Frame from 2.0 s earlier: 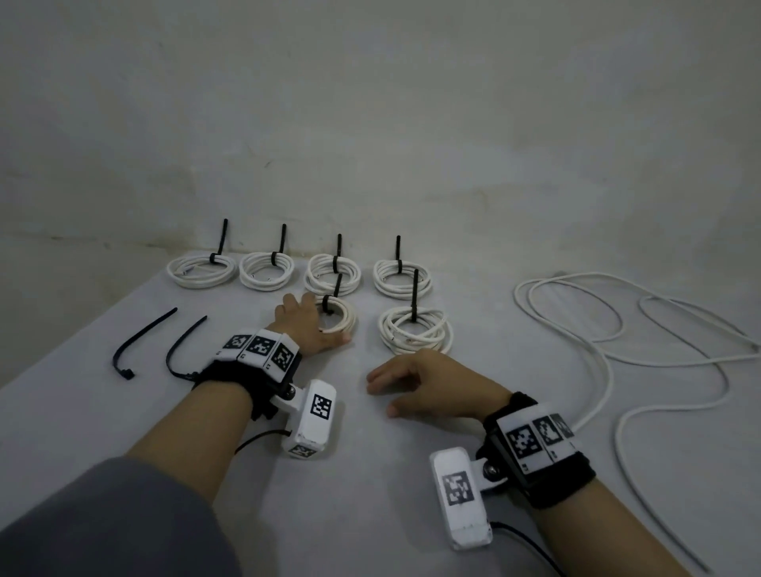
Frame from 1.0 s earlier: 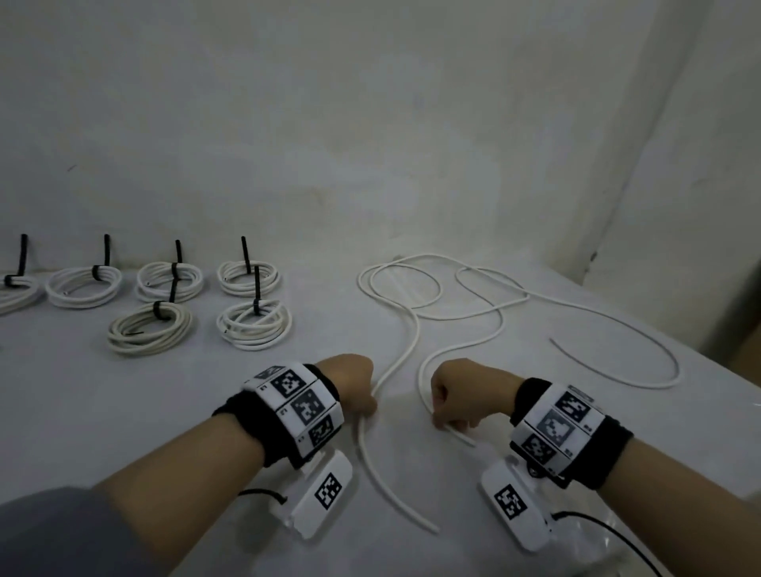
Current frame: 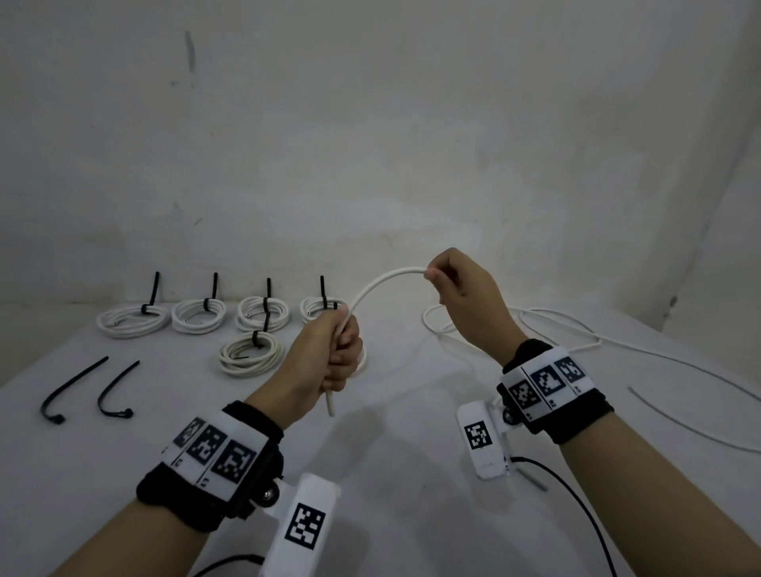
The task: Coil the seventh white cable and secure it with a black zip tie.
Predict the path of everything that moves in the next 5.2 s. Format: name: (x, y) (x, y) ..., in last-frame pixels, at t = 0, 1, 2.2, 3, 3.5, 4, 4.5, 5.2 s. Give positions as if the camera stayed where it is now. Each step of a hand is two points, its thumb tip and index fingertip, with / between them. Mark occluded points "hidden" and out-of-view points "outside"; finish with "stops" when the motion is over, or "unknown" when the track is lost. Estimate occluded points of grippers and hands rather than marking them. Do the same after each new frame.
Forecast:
white cable: (446, 292) (429, 318) (353, 288) (294, 313) (338, 324) (304, 299) (295, 317) (331, 334)
left hand: (347, 308)/(339, 339) (300, 249)/(308, 280) (293, 280)/(296, 307) (249, 274)/(265, 297) (307, 291)/(319, 321) (242, 271)/(258, 292) (249, 277)/(271, 297) (303, 290)/(317, 316)
right hand: (428, 267)/(433, 279) (365, 337)/(335, 336) (372, 271)/(366, 282) (344, 323)/(320, 337) (323, 301)/(347, 294) (384, 296)/(383, 294) (358, 335)/(325, 346) (335, 293)/(347, 291)

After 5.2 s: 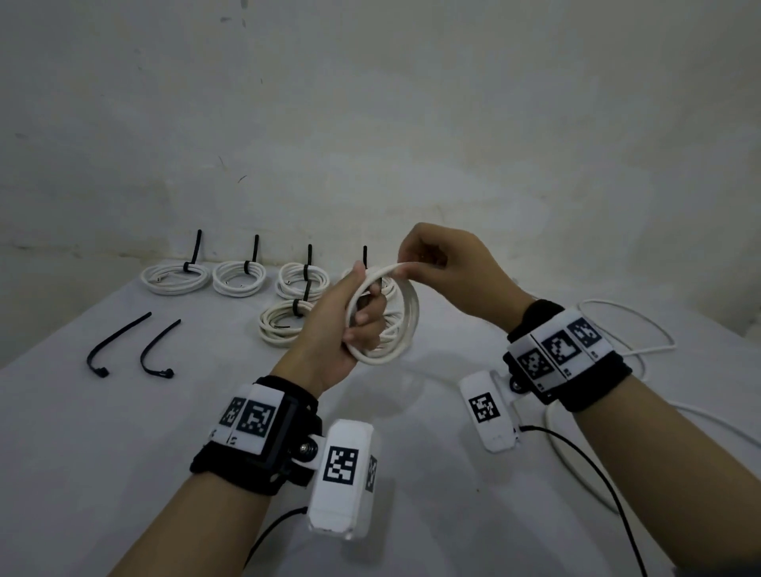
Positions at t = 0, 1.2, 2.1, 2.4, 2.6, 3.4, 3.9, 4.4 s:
white cable: (384, 313) (381, 324) (411, 338) (420, 335) (422, 331) (411, 310) (399, 310) (392, 306)
left hand: (358, 260)/(373, 292) (389, 273)/(412, 295) (404, 274)/(404, 303) (402, 279)/(417, 301) (403, 281)/(420, 305) (385, 270)/(390, 303) (381, 268)/(394, 262) (361, 262)/(367, 297)
right hand: (393, 268)/(408, 266) (393, 352)/(397, 330) (406, 268)/(400, 279) (410, 268)/(408, 277) (411, 268)/(411, 275) (425, 256)/(422, 253) (415, 269)/(412, 258) (425, 266)/(415, 257)

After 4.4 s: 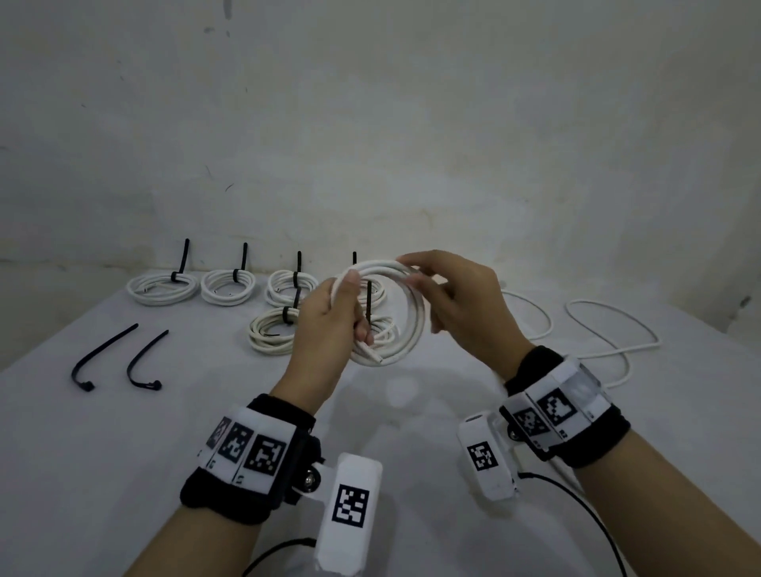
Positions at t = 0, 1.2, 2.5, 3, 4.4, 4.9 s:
white cable: (379, 312) (376, 295) (402, 322) (393, 317) (387, 347) (394, 349)
black zip tie: (137, 357) (137, 357) (137, 357) (137, 357) hidden (206, 325)
left hand: (348, 268)/(354, 303) (357, 267)/(367, 293) (367, 263)/(364, 303) (346, 259)/(350, 299) (189, 310)/(173, 318) (215, 344)/(209, 353)
right hand: (411, 271)/(401, 262) (388, 350)/(376, 354) (443, 274)/(445, 289) (424, 283)/(407, 282) (422, 296)/(407, 325) (424, 299)/(409, 327)

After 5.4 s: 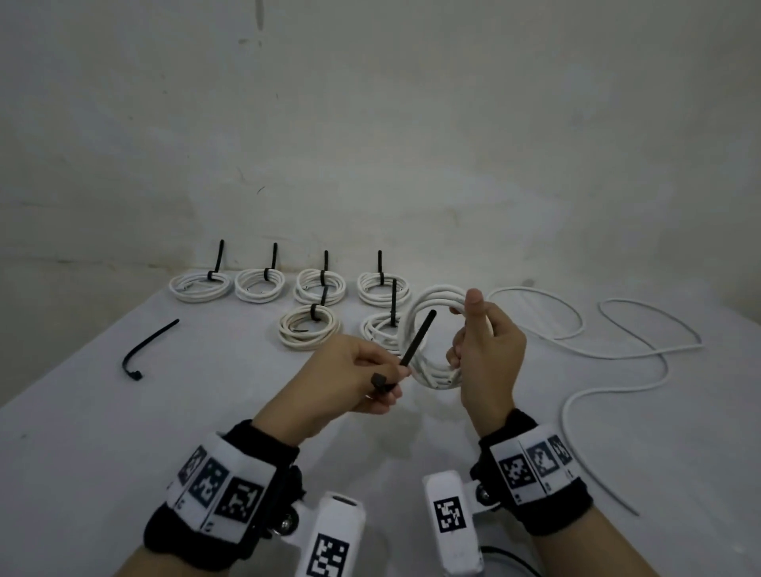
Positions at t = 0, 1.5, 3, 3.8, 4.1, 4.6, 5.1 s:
white cable: (435, 337) (403, 357) (406, 366) (410, 374) (403, 380) (384, 349) (387, 320)
black zip tie: (408, 352) (425, 278) (410, 315) (426, 286) (413, 297) (364, 273) (399, 250)
left hand: (407, 369)/(407, 374) (424, 319)/(408, 280) (412, 304)/(394, 304) (424, 318)/(403, 323) (421, 320)/(397, 328) (370, 293)/(368, 292) (372, 317)/(367, 290)
right hand: (475, 287)/(448, 313) (428, 301)/(418, 339) (412, 303)/(409, 288) (434, 243)/(439, 248) (416, 267)/(423, 268) (393, 298)/(390, 310) (423, 274)/(410, 303)

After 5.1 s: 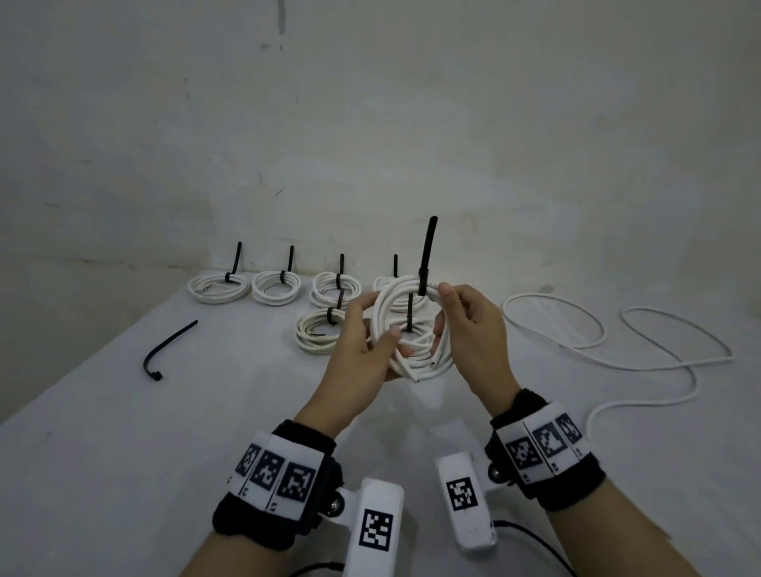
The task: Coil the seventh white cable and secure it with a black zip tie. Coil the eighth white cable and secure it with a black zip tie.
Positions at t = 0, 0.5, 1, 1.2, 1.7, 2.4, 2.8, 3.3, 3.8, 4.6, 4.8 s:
white cable: (411, 328) (283, 306) (263, 324) stops
white cable: (644, 368) (644, 368) (644, 368) (644, 368) (644, 368) (625, 376) (605, 369) (515, 341) (532, 363) (488, 320) (478, 304)
black zip tie: (427, 258) (301, 264) (274, 290) (271, 291) (274, 291) stops
left hand: (393, 324)/(388, 296) (259, 304)/(258, 283) (286, 334)/(239, 300) (287, 342)/(238, 306) (313, 287)/(314, 277) (498, 357)/(491, 363) (455, 296)/(451, 324) (357, 235)/(373, 259) (439, 282)/(453, 315) (407, 277)/(410, 308) (378, 267)/(384, 293)
right hand: (445, 281)/(432, 310) (391, 401)/(376, 384) (393, 426)/(372, 391) (393, 426)/(372, 391) (465, 361)/(443, 354) (555, 376)/(563, 369) (514, 309)/(520, 308) (501, 353)/(473, 337) (454, 332)/(455, 335) (481, 279)/(480, 282) (497, 314)/(499, 302)

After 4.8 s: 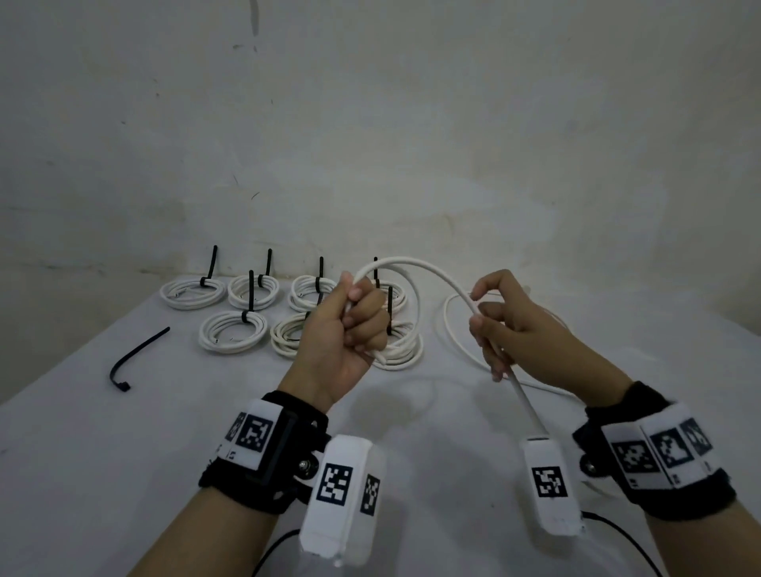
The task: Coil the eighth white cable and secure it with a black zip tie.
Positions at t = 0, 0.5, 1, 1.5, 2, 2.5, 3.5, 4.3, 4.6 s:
white cable: (449, 307) (421, 327) (420, 354) (429, 348) (400, 306) (369, 298) (422, 347) (422, 337) (429, 341)
left hand: (351, 271)/(355, 297) (329, 267)/(343, 291) (409, 301)/(443, 323) (397, 291)/(408, 327) (326, 263)/(335, 289) (292, 256)/(308, 278) (396, 290)/(400, 332) (405, 285)/(409, 323) (415, 311)/(418, 326)
right hand: (470, 316)/(472, 304) (509, 361)/(460, 356) (412, 367)/(425, 342) (443, 291)/(448, 294) (498, 316)/(483, 301) (487, 350)/(463, 348) (419, 298)/(414, 284) (428, 292)/(417, 281) (430, 296)/(422, 289)

